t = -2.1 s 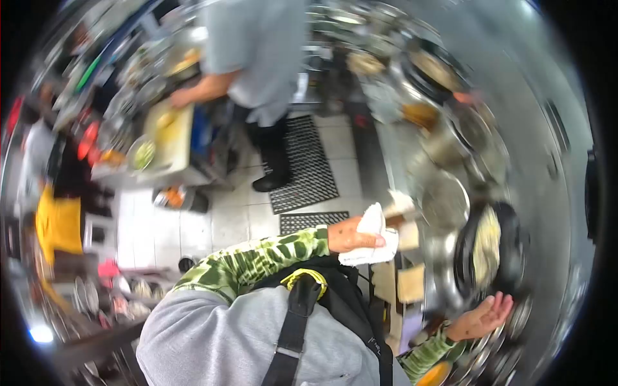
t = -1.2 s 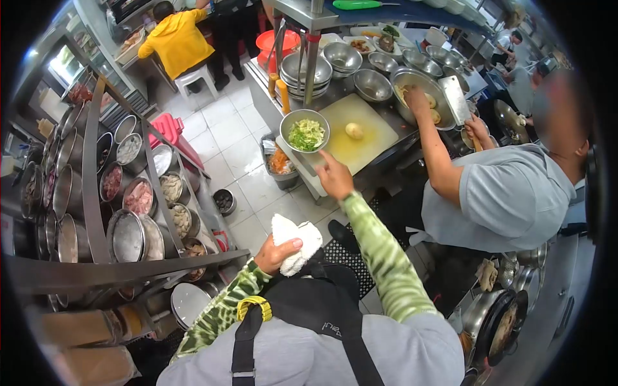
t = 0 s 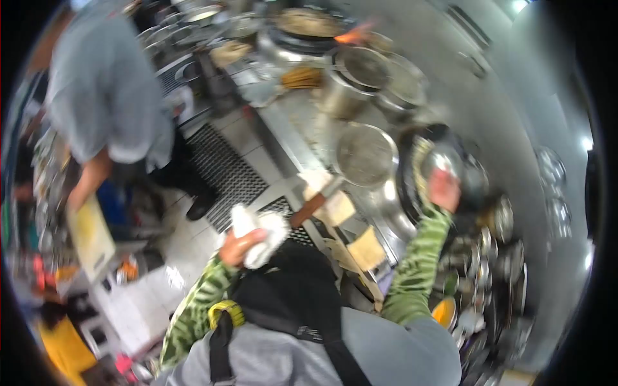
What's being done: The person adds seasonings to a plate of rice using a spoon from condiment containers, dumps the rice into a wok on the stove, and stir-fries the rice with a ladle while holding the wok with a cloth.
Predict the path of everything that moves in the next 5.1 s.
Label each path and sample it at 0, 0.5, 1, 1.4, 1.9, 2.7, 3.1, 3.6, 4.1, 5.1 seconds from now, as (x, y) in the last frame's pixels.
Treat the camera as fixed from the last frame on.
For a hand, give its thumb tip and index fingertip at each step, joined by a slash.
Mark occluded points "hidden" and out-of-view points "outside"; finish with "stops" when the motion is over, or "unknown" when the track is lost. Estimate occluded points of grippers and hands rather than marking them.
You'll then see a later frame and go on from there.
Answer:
white cloth: (261, 234) (231, 240) (154, 303) (152, 301) (170, 245) (379, 269) (378, 263) (375, 268) (327, 294) (375, 250)
small steel bowl for chopped greens: (441, 164) (402, 115) (67, 240) hidden hidden hidden hidden hidden hidden hidden
black wok: (439, 176) (439, 176) (439, 176) (439, 176) (439, 176) (427, 213) (427, 208) (419, 214) (404, 228) (427, 205)
long metal ladle with wooden grip: hidden hidden hidden hidden (395, 309) (437, 334) (457, 292) (427, 351) (422, 354) (401, 307)
left hand: (262, 235)/(269, 231) (234, 242)/(245, 238) (151, 303)/(158, 294) (148, 303)/(152, 290) (167, 247)/(180, 235) (399, 261)/(393, 265) (392, 268)/(391, 267) (385, 276)/(381, 273) (338, 303)/(344, 293) (387, 257)/(385, 259)
right hand: (456, 172)/(450, 171) (391, 169)/(387, 160) (79, 239)/(83, 235) (68, 252)/(66, 242) (286, 227)/(294, 217) (403, 355)/(426, 339) (434, 297)/(443, 282) outside/(411, 375) outside/(406, 378) (377, 344)/(398, 321)

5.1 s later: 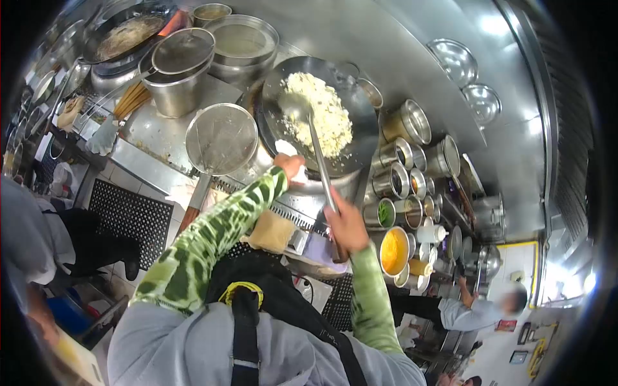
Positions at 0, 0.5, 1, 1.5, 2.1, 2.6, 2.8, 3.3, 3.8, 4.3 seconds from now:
white cloth: (291, 159) (291, 160) (294, 162) (291, 159) (302, 174) (295, 162) stops
black wok: (319, 118) (319, 119) (324, 121) (315, 121) (316, 137) (316, 128) (305, 112) (316, 117) (313, 116) (319, 118)
long metal ladle with wooden grip: (320, 162) (335, 192) (350, 200) (349, 182) (350, 216) (349, 205) (364, 175) (361, 107) (405, 127) (371, 108)
left hand: (302, 159)/(302, 163) (302, 159)/(303, 160) (303, 159)/(303, 162) (302, 159)/(304, 163) (309, 170)/(309, 174) (306, 161)/(306, 164) (309, 160)/(306, 164) (308, 159)/(301, 172) stops
right hand: (331, 215)/(335, 191) (350, 246)/(352, 221) (352, 250)/(359, 227) (355, 229)/(361, 208) (372, 272)/(373, 246) (413, 248)/(385, 217) (437, 196)/(425, 186) (398, 65)/(398, 76) (422, 80)/(422, 80) (397, 67)/(399, 81)

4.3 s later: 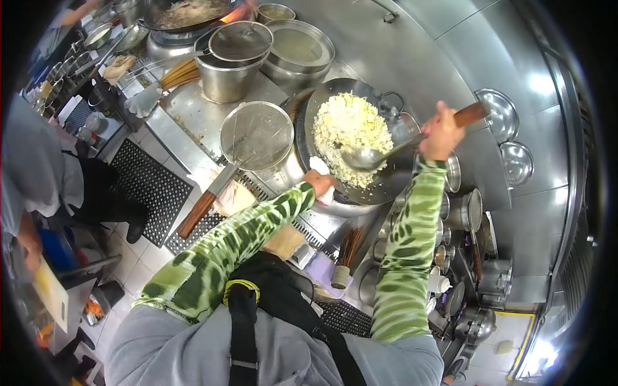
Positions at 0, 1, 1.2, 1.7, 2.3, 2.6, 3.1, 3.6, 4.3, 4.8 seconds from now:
white cloth: (322, 177) (322, 177) (319, 196) (310, 210) (297, 215) (317, 202) (322, 177) stops
black wok: (357, 141) (361, 147) (359, 159) (343, 169) (347, 161) (346, 160) (353, 146) (355, 144) stops
long metal ladle with wooden grip: (410, 143) (440, 147) (421, 155) (433, 169) (416, 151) (400, 155) (445, 167) (412, 135) (406, 166) (408, 132)
left hand: (333, 179)/(327, 188) (334, 182)/(333, 182) (336, 199)/(335, 198) (325, 210)/(322, 210) (311, 221)/(313, 225) (331, 209)/(331, 211) (333, 181)/(328, 186) (331, 179)/(322, 186) stops
right hand: (444, 108)/(443, 123) (467, 132)/(466, 129) (472, 130)/(466, 127) (508, 132)/(498, 128) (466, 138)/(473, 119) (451, 127)/(452, 125) (480, 132)/(478, 133) (437, 93)/(435, 89) (443, 127)/(439, 135) (430, 89)/(430, 98)

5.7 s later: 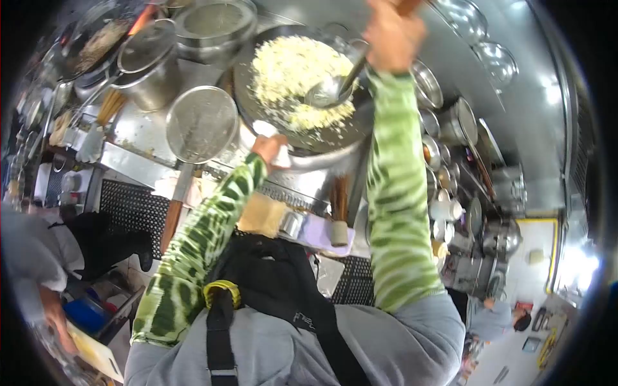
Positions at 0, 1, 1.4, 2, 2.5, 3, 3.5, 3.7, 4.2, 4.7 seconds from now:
white cloth: (272, 139) (289, 180) (279, 202) (273, 171) (276, 139) stops
black wok: (305, 89) (283, 114) (293, 123) (298, 107) (296, 96) (298, 90) (298, 89) (297, 88) (298, 88) (311, 87)
long metal ladle with wooden grip: (359, 64) (397, 103) (397, 97) (347, 89) (358, 73) (366, 40) (345, 79) (314, 93) (332, 42) (372, 71)
left hand: (284, 140)/(287, 142) (301, 168)/(294, 174) (286, 190)/(285, 189) (291, 176)/(292, 174) (297, 137)/(291, 147) (286, 139)/(281, 150) (289, 140)/(288, 143) stops
right hand: (371, 9)/(376, 24) (463, 40)/(456, 39) (451, 41)/(447, 31) (382, 34)/(385, 22) (389, 26)/(384, 23) outside (386, 28)/(389, 42) (347, 42)/(351, 59) outside/(332, 9) (396, 29)/(398, 41)

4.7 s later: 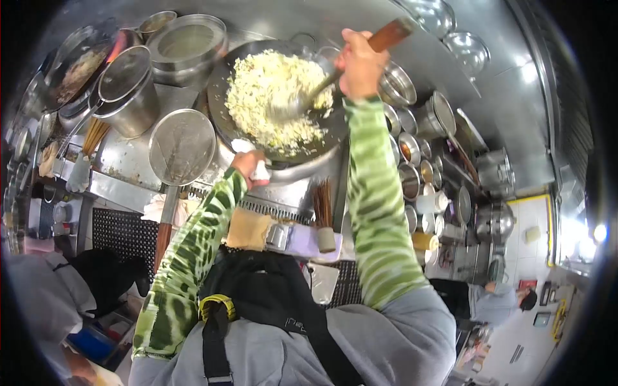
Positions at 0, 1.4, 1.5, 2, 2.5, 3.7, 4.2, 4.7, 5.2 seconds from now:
white cloth: (251, 156) (244, 185) (245, 180) (231, 234) (250, 193) (249, 156) stops
black wok: (280, 100) (270, 120) (274, 118) (272, 153) (265, 127) (264, 104) (264, 104) (262, 104) (268, 102)
long metal ladle with wooden grip: (330, 77) (370, 98) (311, 98) (377, 104) (358, 112) (360, 84) (287, 86) (263, 71) (348, 70)
left hand: (263, 156)/(265, 157) (260, 175)/(262, 176) (255, 185)/(257, 180) (252, 216)/(254, 215) (261, 190)/(265, 191) (262, 152)/(259, 158) (262, 154)/(262, 160) (259, 152)/(257, 158) (262, 154)/(257, 161)
right hand: (349, 33)/(352, 45) (404, 27)/(400, 45) (351, 27)/(345, 37) (427, 34)/(417, 45) (407, 11)/(398, 14) (382, 14)/(378, 16) (298, 37)/(305, 48) (279, 21)/(293, 32) (370, 7)/(367, 10)

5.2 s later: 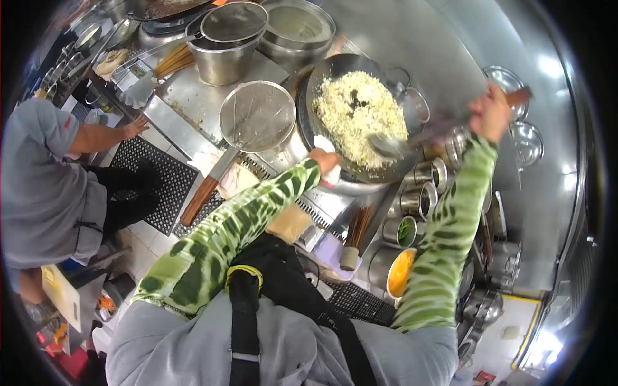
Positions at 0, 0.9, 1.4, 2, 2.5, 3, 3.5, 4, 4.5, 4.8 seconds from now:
white cloth: (327, 156) (325, 156) (324, 155) (305, 207) (327, 174) (306, 177) (324, 152) stops
black wok: (362, 118) (362, 118) (363, 120) (342, 154) (350, 136) (358, 133) (362, 119) (364, 120) (361, 114) (356, 112)
long metal ladle with wooden grip: (444, 127) (435, 106) (416, 121) (460, 168) (429, 157) (410, 147) (365, 201) (365, 178) (361, 173) (362, 202)
left hand: (338, 160)/(328, 163) (336, 158)/(332, 163) (335, 164)/(335, 162) (321, 204)/(321, 207) (340, 181)/(341, 184) (322, 187)/(323, 187) (339, 154)/(336, 156) (338, 156)/(336, 161) (335, 153)/(331, 165) (336, 156)/(329, 165)
right hand: (482, 87)/(479, 87) (466, 64)/(464, 70) (461, 101)/(465, 98) (554, 156)/(548, 153) (494, 121)/(492, 124) (446, 113)/(443, 124) (343, 249)/(347, 227) (373, 223)/(376, 206) (368, 217)/(374, 197) (366, 251)/(372, 230)

